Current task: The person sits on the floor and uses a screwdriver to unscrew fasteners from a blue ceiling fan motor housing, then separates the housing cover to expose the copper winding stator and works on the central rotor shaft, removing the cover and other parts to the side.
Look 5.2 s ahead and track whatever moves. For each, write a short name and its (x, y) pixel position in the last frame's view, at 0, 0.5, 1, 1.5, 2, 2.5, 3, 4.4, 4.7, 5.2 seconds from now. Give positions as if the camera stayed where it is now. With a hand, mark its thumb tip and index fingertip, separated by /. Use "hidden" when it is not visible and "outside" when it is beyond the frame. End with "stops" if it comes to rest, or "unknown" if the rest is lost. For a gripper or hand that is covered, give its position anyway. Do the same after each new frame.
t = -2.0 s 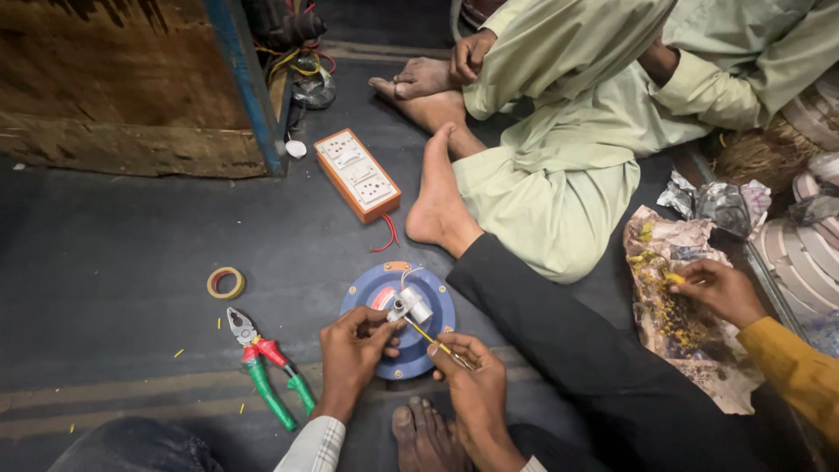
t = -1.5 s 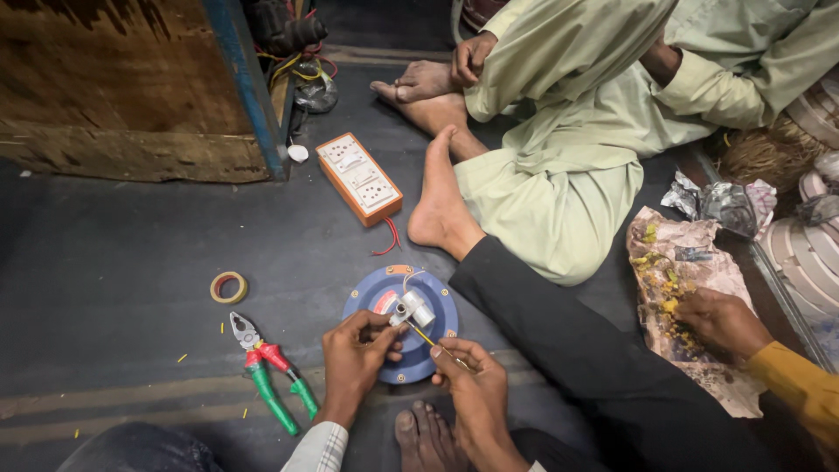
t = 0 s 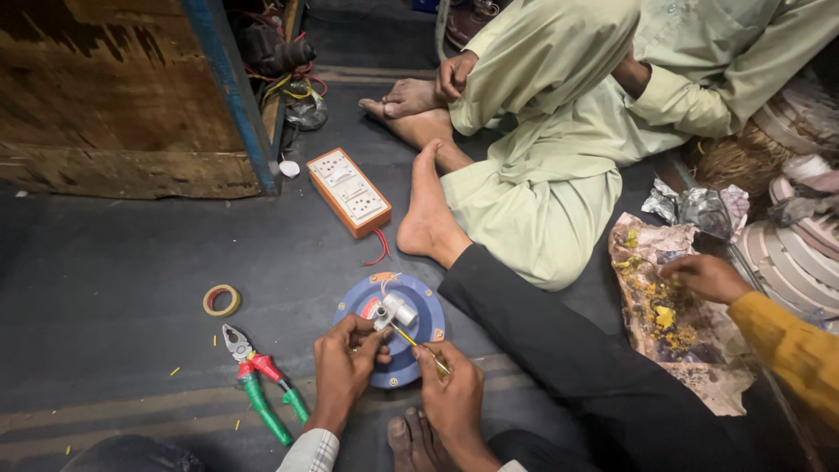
yellow screwdriver: (422, 350) (428, 351) (424, 356) (423, 358) (422, 363) (421, 365) (424, 365) (427, 366) (428, 372) (428, 374)
white capacitor with bracket and wires: (397, 309) (404, 311) (406, 315) (410, 316) (412, 318) stops
right hand: (419, 349)/(420, 352) (416, 352)/(430, 341) (420, 364)/(430, 352) (435, 349)/(418, 369) (428, 354)/(414, 373) (427, 356)/(414, 377) (430, 356)/(418, 374) (423, 369)/(428, 365) (434, 359)/(414, 385) (434, 360)/(417, 384)

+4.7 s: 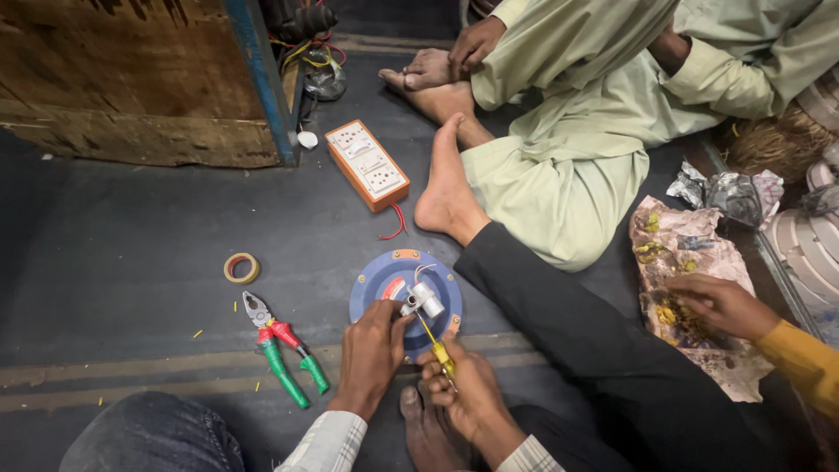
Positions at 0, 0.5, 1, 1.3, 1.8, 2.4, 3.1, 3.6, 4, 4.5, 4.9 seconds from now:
yellow screwdriver: (438, 347) (438, 349) (438, 349) (440, 342) (450, 358) (459, 389) (494, 351) (419, 294) (410, 306) (412, 308) (416, 292)
white capacitor with bracket and wires: (426, 299) (426, 300) (426, 299) (426, 299) (432, 309) (432, 348) (176, 358) hidden hidden hidden hidden
left hand: (406, 316)/(399, 308) (406, 316)/(399, 308) (406, 317)/(399, 310) (408, 315)/(400, 309) (417, 331)/(409, 325) (411, 371)/(403, 356) (350, 365)/(378, 337) (400, 393)/(431, 356) (405, 389)/(436, 353) (409, 381)/(436, 349) (408, 376)/(436, 345)
right hand: (445, 335)/(424, 358) (445, 335)/(427, 358) (444, 336)/(428, 359) (433, 342)/(440, 339) (458, 345)/(445, 368) (460, 371)/(459, 406) (504, 342)/(487, 371) (423, 299)/(410, 277) (416, 293)/(422, 283) (428, 302)/(415, 280) (410, 293)/(429, 283)

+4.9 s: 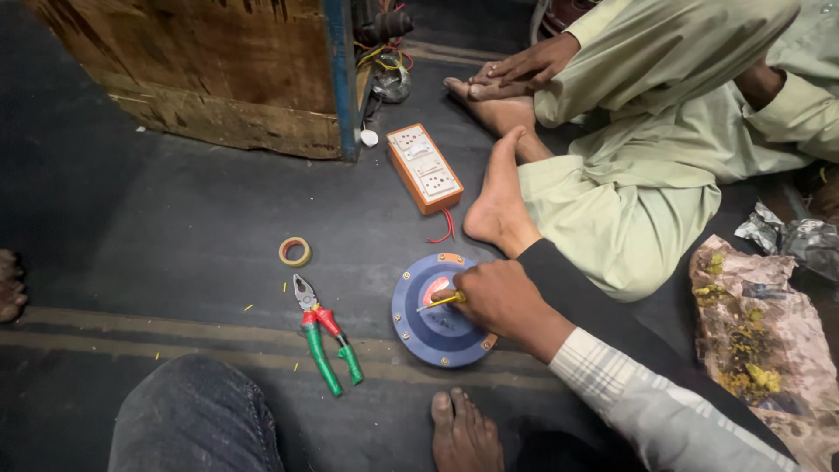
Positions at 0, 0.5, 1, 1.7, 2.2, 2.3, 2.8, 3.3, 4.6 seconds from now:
yellow screwdriver: (452, 299) (451, 309) (448, 312) (533, 288) (503, 372) (504, 371) (511, 366) (507, 363) (491, 353)
left hand: (432, 382)/(464, 356) (432, 385)/(468, 361) (431, 410)/(448, 368) (420, 337)/(420, 297) (457, 297)/(456, 281) (459, 297)/(449, 288) (451, 314)/(440, 298) (362, 427)/(367, 412) (414, 381)/(416, 363)
right hand: (446, 300)/(466, 293) (456, 301)/(461, 292) (467, 311)/(450, 294) (524, 309)/(544, 286) (502, 380)/(506, 364) (502, 375)/(506, 360) (502, 369)/(511, 364) (496, 367)/(507, 359) (501, 329)/(486, 323)

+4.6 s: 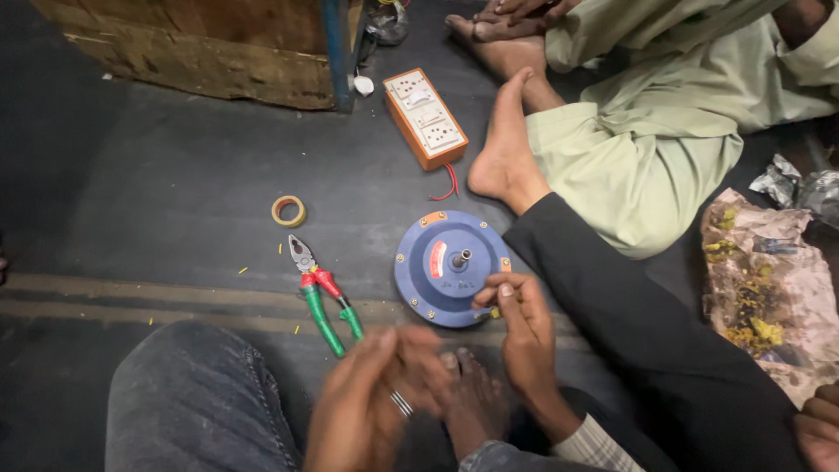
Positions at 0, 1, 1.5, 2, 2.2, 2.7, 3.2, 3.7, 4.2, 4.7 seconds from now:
yellow screwdriver: (496, 312) (482, 324) hidden hidden hidden hidden hidden hidden hidden (531, 313)
left hand: (418, 342)/(420, 324) (464, 282)/(476, 252) (470, 273)/(478, 243) (471, 272)/(480, 242) stops
right hand: (505, 289)/(490, 283) (487, 308)/(479, 320) (509, 282)/(495, 285) (487, 281)/(476, 295) (491, 295)/(514, 303) (498, 315)/(516, 313) (505, 311)/(527, 317) (513, 316)/(536, 322) (529, 332)/(490, 314) (524, 324)/(525, 313)

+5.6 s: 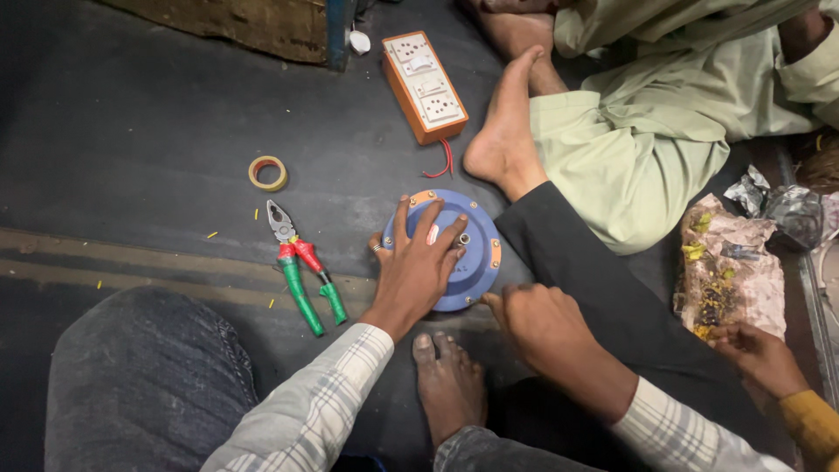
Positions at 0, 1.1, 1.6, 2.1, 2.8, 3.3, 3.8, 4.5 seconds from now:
yellow screwdriver: (490, 300) hidden hidden (480, 302) (526, 260) (524, 234) (522, 231) (517, 232)
left hand: (459, 255)/(464, 222) (455, 253)/(462, 222) (454, 253)/(459, 223) (456, 253)/(462, 224) (464, 269)/(471, 236) (452, 249)/(461, 232) (455, 253)/(468, 240) (457, 259)/(470, 241)
right hand: (486, 306)/(507, 310) (482, 307)/(479, 295) (467, 314)/(475, 289) (473, 314)/(490, 306) (518, 263)/(525, 248) (528, 236)/(531, 225) (522, 233)/(528, 224) (536, 197)/(523, 212)

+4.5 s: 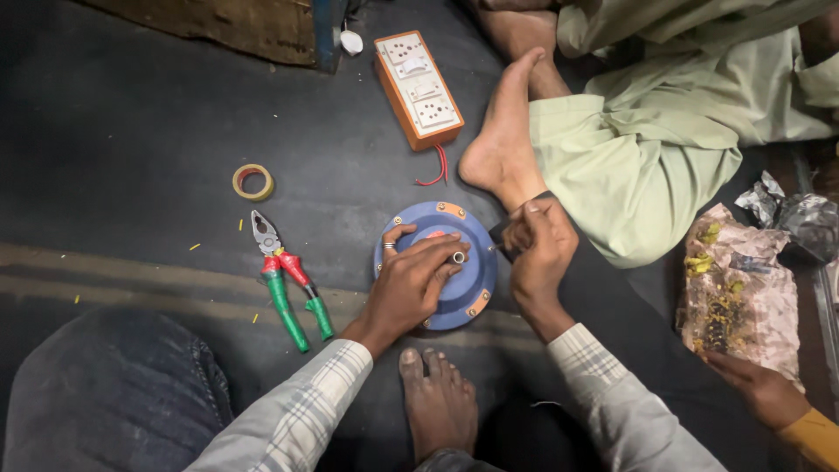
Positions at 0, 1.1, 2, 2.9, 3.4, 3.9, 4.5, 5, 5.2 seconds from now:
yellow screwdriver: (515, 241) (515, 239) (510, 245) (499, 232) (496, 234) (488, 238) stops
blue ceiling fan motor housing: (435, 265) (438, 264) (438, 262) (414, 251) stops
left hand: (453, 268)/(466, 250) (455, 265)/(466, 247) (455, 262)/(462, 247) (428, 245)/(432, 234) (431, 248)/(434, 236) (433, 248)/(436, 236) (435, 248)/(436, 233) (441, 253)/(433, 232) (434, 246)/(420, 222)
right hand: (535, 205)/(522, 220) (529, 210)/(517, 220) (505, 250)/(517, 236) (498, 237)/(498, 223) (499, 238)/(499, 227) (494, 232)/(500, 230) (483, 246)/(513, 215) (491, 235)/(514, 228) (490, 245)/(487, 211)

